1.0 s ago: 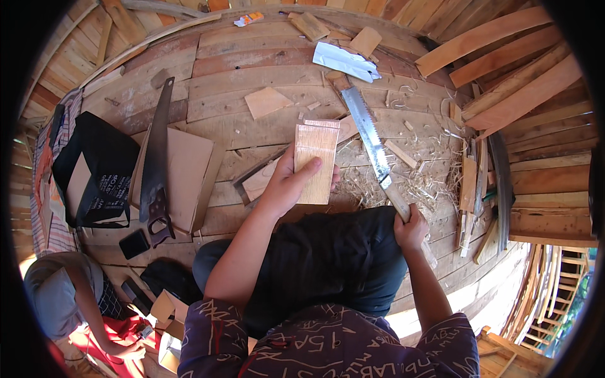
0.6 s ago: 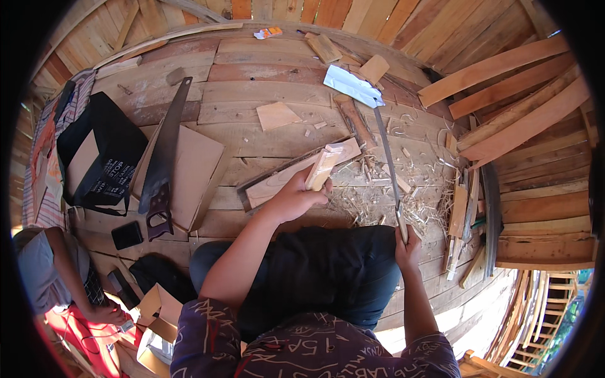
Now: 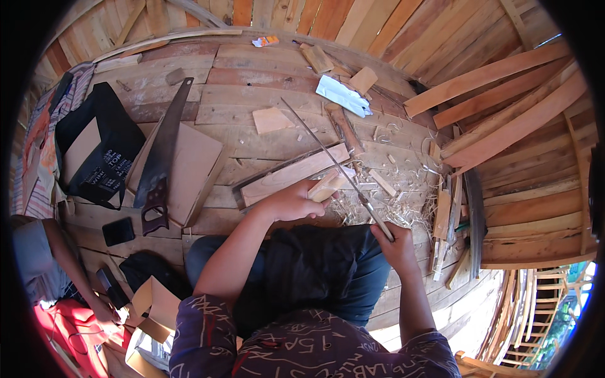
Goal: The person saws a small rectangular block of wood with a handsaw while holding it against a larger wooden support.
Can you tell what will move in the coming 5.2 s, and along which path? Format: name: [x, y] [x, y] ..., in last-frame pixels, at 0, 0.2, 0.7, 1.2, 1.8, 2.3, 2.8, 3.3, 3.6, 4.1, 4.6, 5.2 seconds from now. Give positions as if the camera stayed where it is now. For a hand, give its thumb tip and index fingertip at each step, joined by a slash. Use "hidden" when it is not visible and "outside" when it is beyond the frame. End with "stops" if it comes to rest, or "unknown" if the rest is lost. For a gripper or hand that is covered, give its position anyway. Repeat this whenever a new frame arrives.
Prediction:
small rectangular wood block: [330, 185] [330, 187] [330, 190] [338, 193] [330, 184] [312, 178] [303, 155] [294, 151] [297, 154] [300, 155] [300, 155] [299, 150]
pull saw with straight wooden handle: [341, 170] [345, 175] [349, 180] [346, 171] [344, 169] [327, 170] [319, 155] [311, 150] [312, 153] [318, 153] [315, 151] [329, 157]
left hand: [322, 214]/[338, 199] [320, 217]/[335, 203] [318, 219]/[331, 204] [327, 214]/[340, 194] [327, 202]/[330, 187] [311, 190]/[305, 182] [300, 165]/[295, 155] [302, 162]/[281, 152] [302, 163]/[283, 150] [307, 162]/[288, 152] [307, 163]/[287, 153] [304, 157]/[285, 153]
right hand: [373, 230]/[377, 229] [377, 232]/[380, 232] [381, 239]/[384, 240] [386, 232]/[390, 234] [379, 229]/[385, 233] [361, 214]/[364, 213] [343, 189]/[343, 187] [337, 188]/[337, 184] [337, 188]/[338, 186] [345, 189]/[346, 188] [346, 191]/[346, 189] [356, 194]/[355, 193]

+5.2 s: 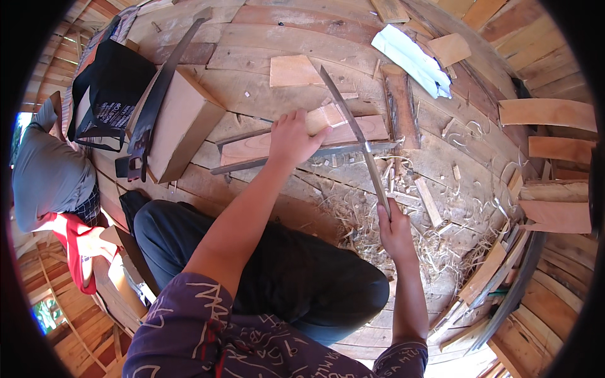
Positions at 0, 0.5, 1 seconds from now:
pull saw with straight wooden handle: [361, 139] [376, 169] [378, 174]
right hand: [379, 207]/[380, 203] [392, 239]/[393, 239] [390, 243]/[391, 242]

